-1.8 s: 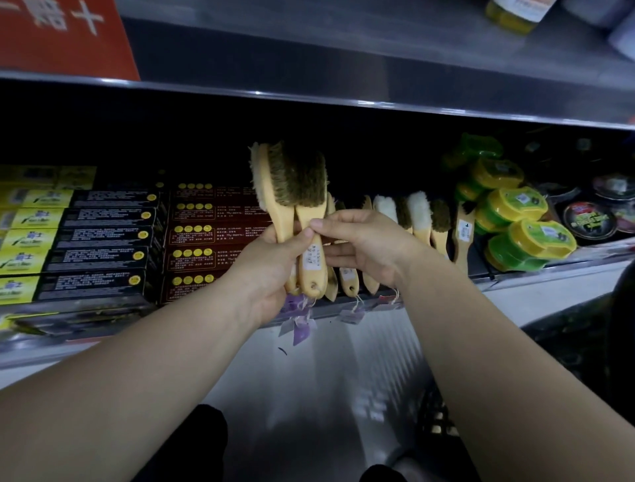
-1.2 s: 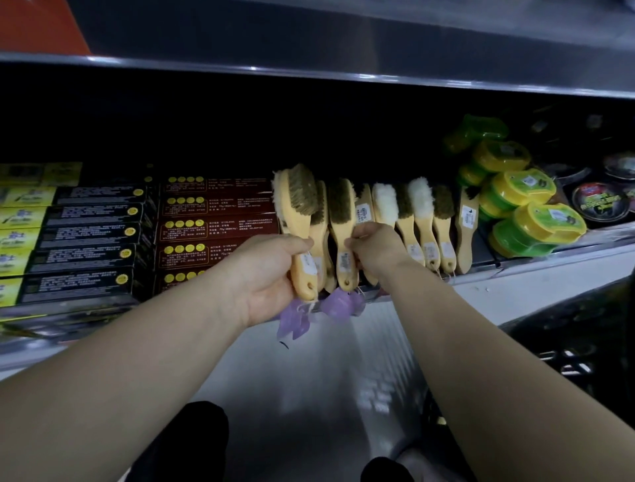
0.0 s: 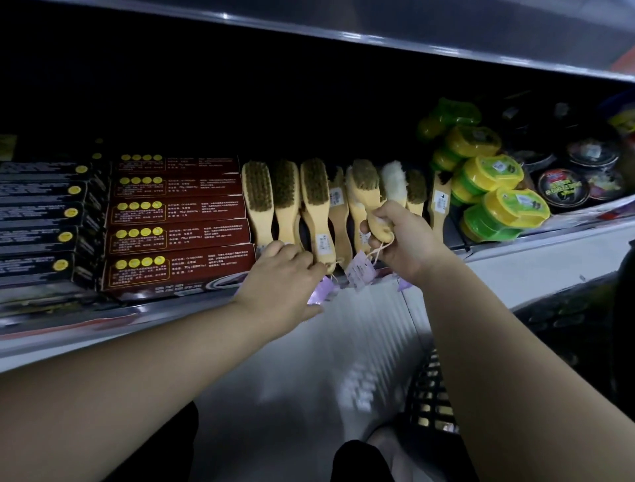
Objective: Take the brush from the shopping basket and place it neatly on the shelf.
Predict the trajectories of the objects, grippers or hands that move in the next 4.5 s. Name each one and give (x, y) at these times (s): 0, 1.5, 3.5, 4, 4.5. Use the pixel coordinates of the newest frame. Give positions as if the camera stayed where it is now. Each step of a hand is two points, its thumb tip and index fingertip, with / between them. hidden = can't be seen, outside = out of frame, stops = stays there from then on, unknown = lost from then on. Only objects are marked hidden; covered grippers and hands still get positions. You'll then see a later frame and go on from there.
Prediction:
wooden shoe brush: (370, 201) (341, 214) stops
wooden shoe brush: hidden hidden outside (485, 373) outside
left hand: (329, 301)/(323, 268) (333, 300)/(334, 272) outside/(606, 357) outside outside
right hand: (373, 213)/(367, 218) (349, 225)/(351, 218) outside/(623, 406) (471, 398)/(470, 397) outside/(620, 387)

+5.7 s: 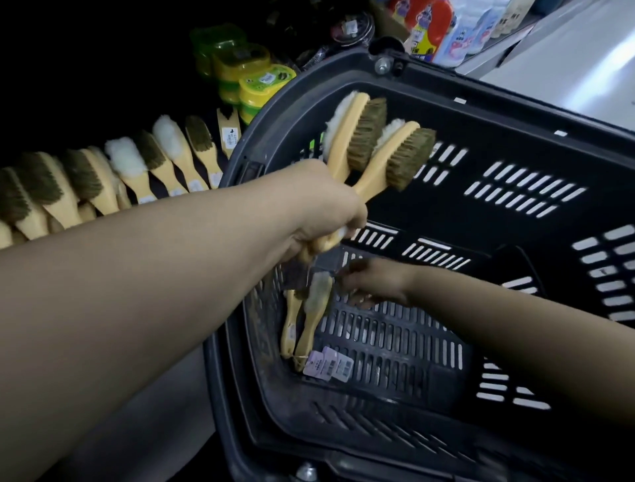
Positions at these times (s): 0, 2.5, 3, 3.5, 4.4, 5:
wooden shoe brush: (340, 161) (344, 153) (317, 85) outside outside outside
wooden shoe brush: (377, 177) (384, 145) (371, 56) outside outside outside
wooden shoe brush: (313, 318) (384, 189) (403, 117) outside (15, 206) (52, 197)
wooden shoe brush: (291, 318) hidden (602, 173) hidden (96, 149) (90, 168)
left hand: (360, 224)/(348, 220) (378, 216)/(377, 199) (399, 166)/(413, 140) outside (9, 223)/(14, 212) (59, 217)/(64, 209)
right hand: (335, 284)/(334, 289) (348, 279)/(345, 293) (479, 156)/(423, 162) (89, 137)/(35, 159) (143, 192)/(137, 190) (127, 192)/(147, 189)

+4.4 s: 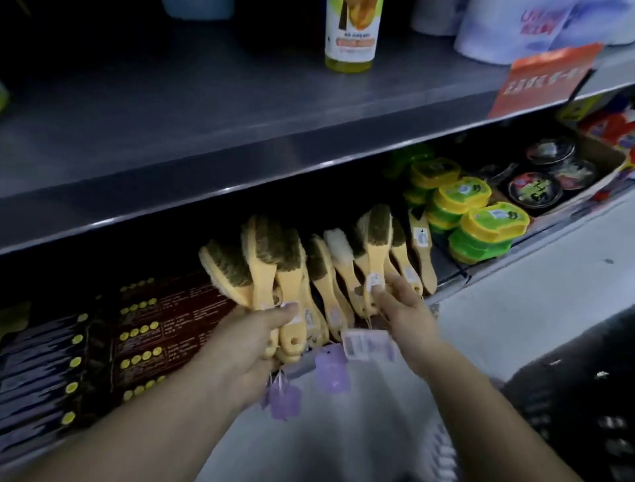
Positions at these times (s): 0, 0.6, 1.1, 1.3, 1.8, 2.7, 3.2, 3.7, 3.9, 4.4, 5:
wooden shoe brush: (238, 290) (272, 291) (276, 283) (296, 265) (293, 280) (313, 270) (331, 266) (349, 272) (349, 265) (418, 237) (403, 249)
wooden shoe brush: (262, 278) (291, 275) (297, 267) (318, 251) (310, 259) (336, 258) (396, 239) (382, 250) stops
wooden shoe brush: (291, 288) (318, 284) (323, 278) (344, 261) (387, 240) (361, 254) stops
wooden shoe brush: (376, 256) (346, 264) (350, 269) stops
left hand: (300, 307)/(297, 296) (330, 307)/(325, 297) (333, 300)/(322, 287) (354, 295)/(337, 275) (340, 277)/(333, 285) (346, 270)/(358, 274) (344, 280)/(360, 267) (361, 291)/(365, 279) (363, 283)/(364, 272) (359, 302)/(362, 272) (359, 319)/(365, 278)
right hand: (373, 287)/(366, 283) (351, 281)/(359, 279) (366, 280)/(362, 288) (348, 285)/(338, 294) (380, 268)/(380, 265) (335, 285)/(340, 267) (403, 266)/(398, 269) (394, 271)/(395, 261) (376, 261)/(370, 279) (422, 252)/(416, 258) (415, 265)/(414, 257)

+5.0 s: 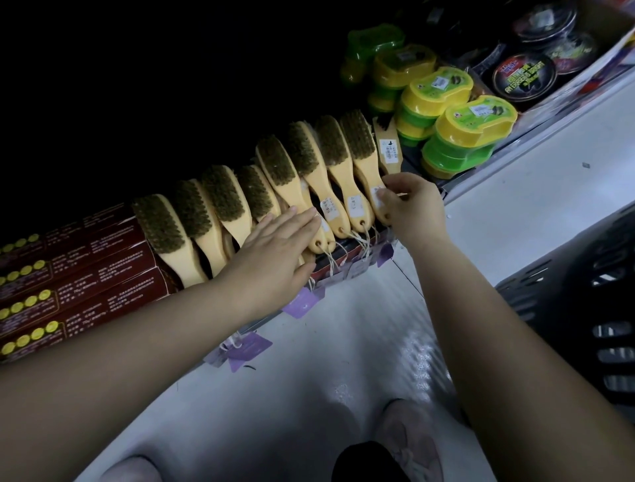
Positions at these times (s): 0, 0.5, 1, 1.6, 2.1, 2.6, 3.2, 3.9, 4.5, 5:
wooden shoe brush: (293, 191) (283, 191) (289, 194) (278, 203) (278, 203) (278, 203) (278, 203) hidden hidden hidden
left hand: (318, 256)/(322, 206) (281, 255)/(290, 211) (193, 304)/(204, 249) (115, 372)/(63, 289) outside outside outside outside unknown
right hand: (383, 185)/(381, 176) (291, 214)/(308, 200) (307, 209)/(317, 202) (131, 309)/(132, 258) outside outside outside outside unknown

